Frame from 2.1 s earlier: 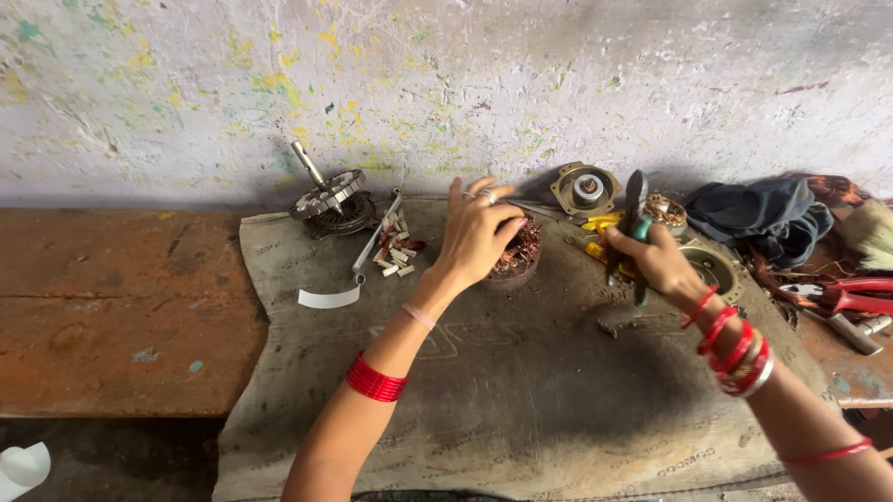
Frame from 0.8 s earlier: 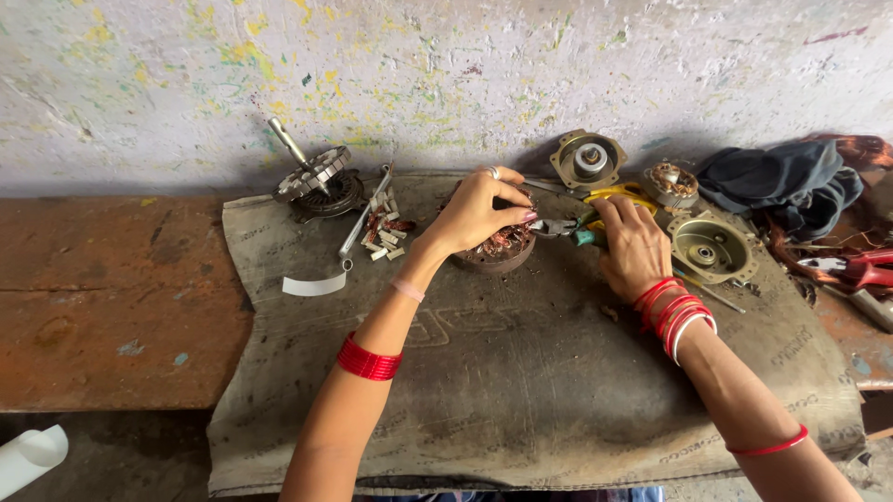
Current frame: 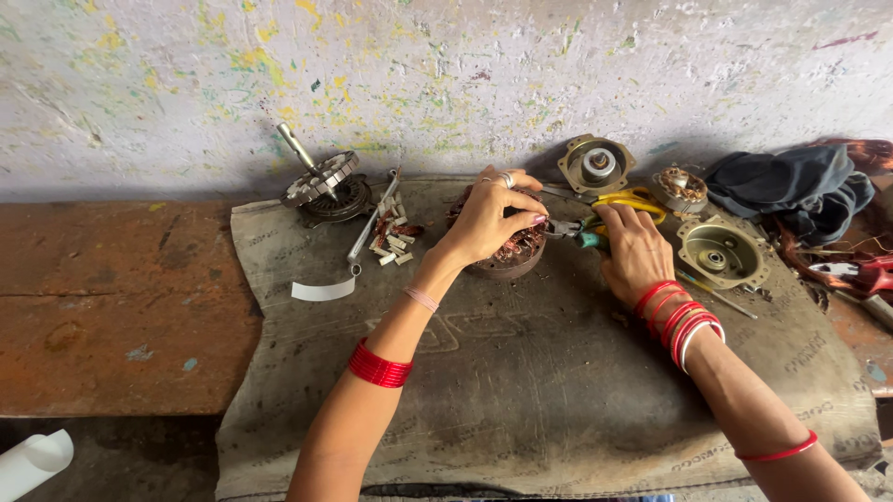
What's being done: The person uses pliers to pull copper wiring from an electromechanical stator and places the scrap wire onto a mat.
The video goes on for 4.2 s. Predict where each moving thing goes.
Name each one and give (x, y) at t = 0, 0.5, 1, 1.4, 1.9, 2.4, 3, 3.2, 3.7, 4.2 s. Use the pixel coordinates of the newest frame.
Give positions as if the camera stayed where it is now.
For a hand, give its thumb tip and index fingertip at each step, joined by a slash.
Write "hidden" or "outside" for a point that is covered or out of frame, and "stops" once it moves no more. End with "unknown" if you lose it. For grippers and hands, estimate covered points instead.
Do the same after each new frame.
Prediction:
right hand: (610, 257)/(600, 205) (611, 251)/(599, 211) (597, 265)/(598, 231) (594, 260)/(596, 231) (611, 254)/(595, 206) (607, 256)/(587, 210) (602, 255)/(587, 212) (603, 249)/(587, 213) (605, 240)/(591, 204) (596, 252)/(599, 221)

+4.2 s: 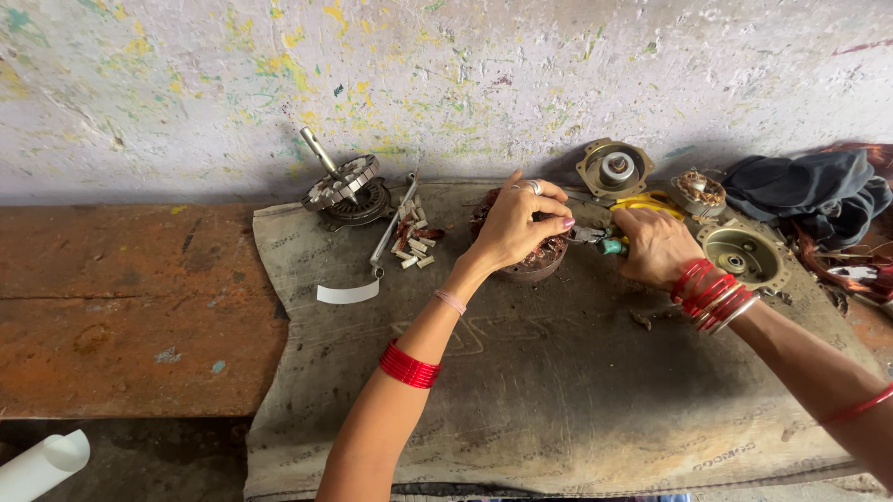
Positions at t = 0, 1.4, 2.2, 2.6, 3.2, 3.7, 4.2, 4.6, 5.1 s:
right hand: (618, 256)/(621, 225) (633, 247)/(630, 226) (627, 256)/(623, 234) (619, 230)/(614, 201) (614, 240)/(606, 202) (618, 250)/(617, 204) (612, 250)/(606, 202) (612, 251)/(600, 202) (611, 257)/(597, 206)

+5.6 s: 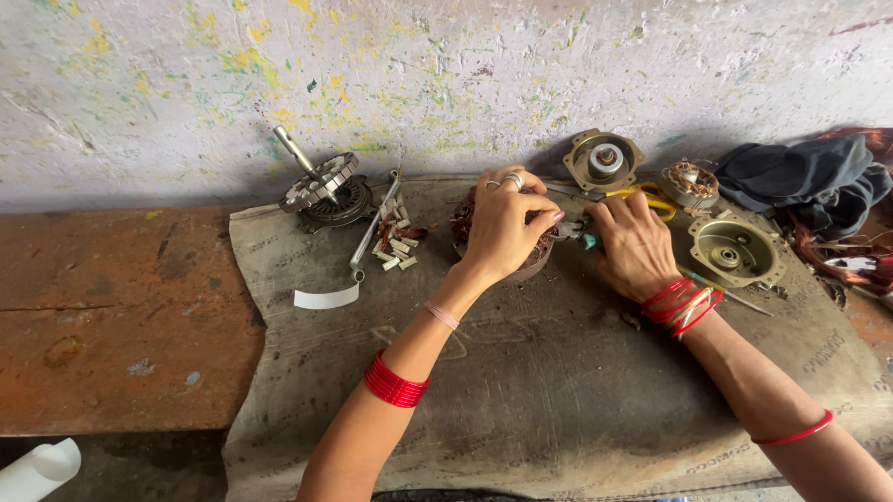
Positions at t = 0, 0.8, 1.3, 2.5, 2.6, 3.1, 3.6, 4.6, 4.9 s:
green-handled pliers: (592, 234) (595, 238) (612, 227) (608, 229) (607, 229) (607, 233) stops
small tuft of copper wire: hidden hidden (482, 167) hidden hidden hidden hidden (387, 233) (387, 233)
left hand: (559, 215)/(552, 213) (554, 214)/(548, 215) (480, 159)/(490, 164) (482, 206)/(433, 239) (485, 226)/(434, 247) (477, 223)/(438, 247) (467, 250)/(473, 226) (515, 263)/(504, 231) (522, 272)/(487, 246)
right hand: (594, 251)/(589, 208) (600, 248)/(602, 222) (598, 225)/(608, 211) (606, 244)/(600, 210) (607, 243)/(600, 211) stops

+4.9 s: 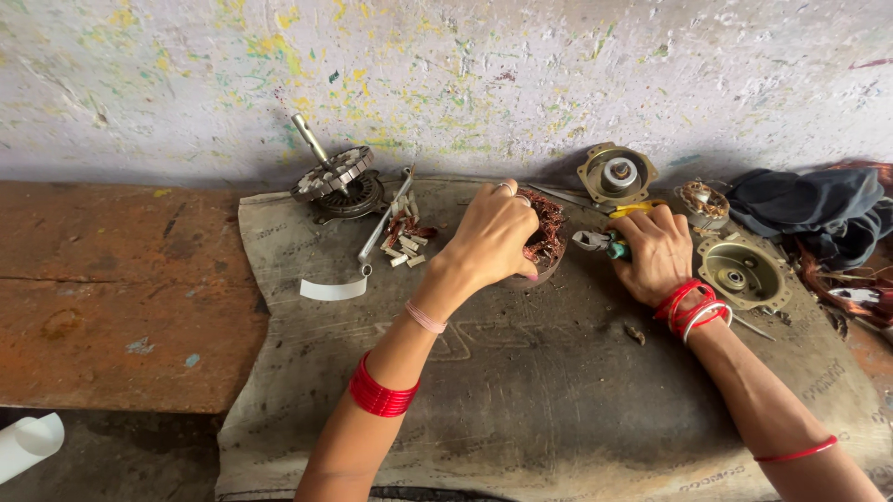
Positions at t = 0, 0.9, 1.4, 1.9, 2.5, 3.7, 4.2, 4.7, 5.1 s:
left hand: (531, 274)/(499, 246) (511, 297)/(540, 184) (509, 295)/(547, 189) (537, 284)/(545, 169) (546, 280)/(543, 172) (544, 283)/(546, 181) (542, 285)/(543, 184) (546, 284)/(545, 183) (551, 285)/(545, 183)
right hand: (618, 255)/(611, 226) (612, 256)/(610, 210) (619, 259)/(608, 209) (614, 259)/(610, 209) (638, 245)/(626, 193) (621, 256)/(610, 219) (609, 254)/(599, 212) (617, 269)/(607, 207) (620, 260)/(617, 207)

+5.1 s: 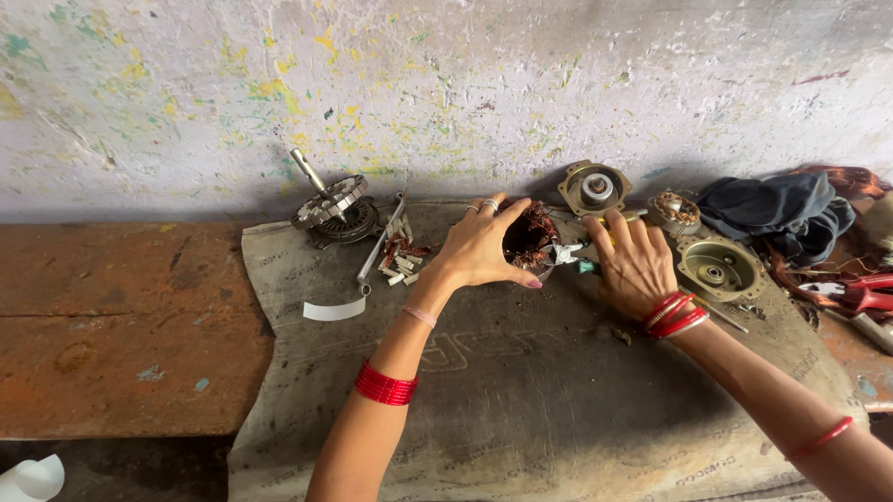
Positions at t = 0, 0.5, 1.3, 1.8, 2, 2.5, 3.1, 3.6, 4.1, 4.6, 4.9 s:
green-handled pliers: (589, 257) (603, 263) (592, 263) (597, 266) (596, 265) (590, 265) (592, 260) (594, 254) (601, 242) (600, 245) (601, 251)
left hand: (536, 291)/(525, 198) (537, 274)/(522, 200) (540, 262)/(522, 198) (524, 288)/(525, 196) (525, 289)/(524, 197) (530, 284)/(521, 192) (544, 291)/(512, 192) (536, 280)/(513, 190) stops
right hand: (599, 265)/(591, 216) (625, 288)/(616, 223) (616, 285)/(613, 224) (615, 290)/(617, 241) (616, 289)/(615, 240) (606, 290)/(619, 253) (608, 275)/(614, 243) (615, 270)/(605, 245) (643, 264)/(607, 254) (619, 268)/(587, 242) (638, 273)/(642, 257)

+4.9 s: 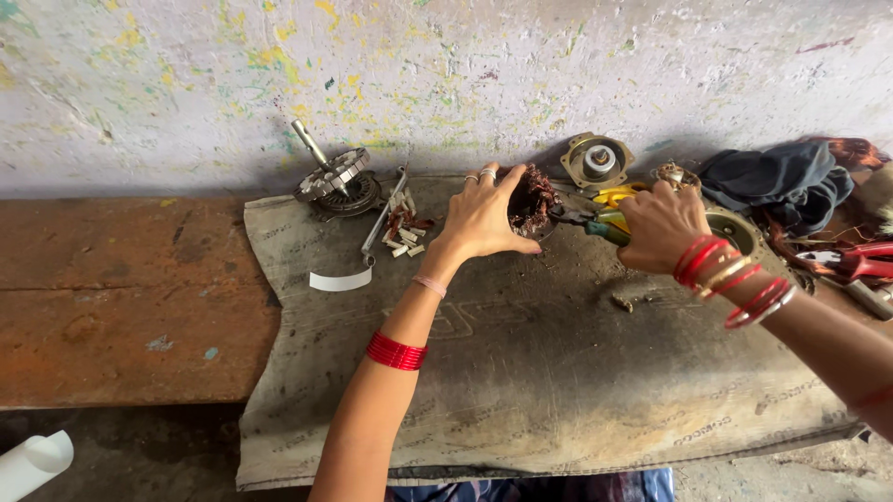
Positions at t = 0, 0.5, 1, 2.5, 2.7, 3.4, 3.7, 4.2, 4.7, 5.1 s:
right hand: (638, 247)/(642, 231) (621, 238)/(631, 212) (621, 243)/(638, 227) (631, 222)/(616, 223) (643, 212)/(629, 199) (600, 243)/(628, 222) (596, 246)/(629, 226) (610, 245)/(624, 230) (620, 230)/(617, 224) (619, 225)/(612, 190)

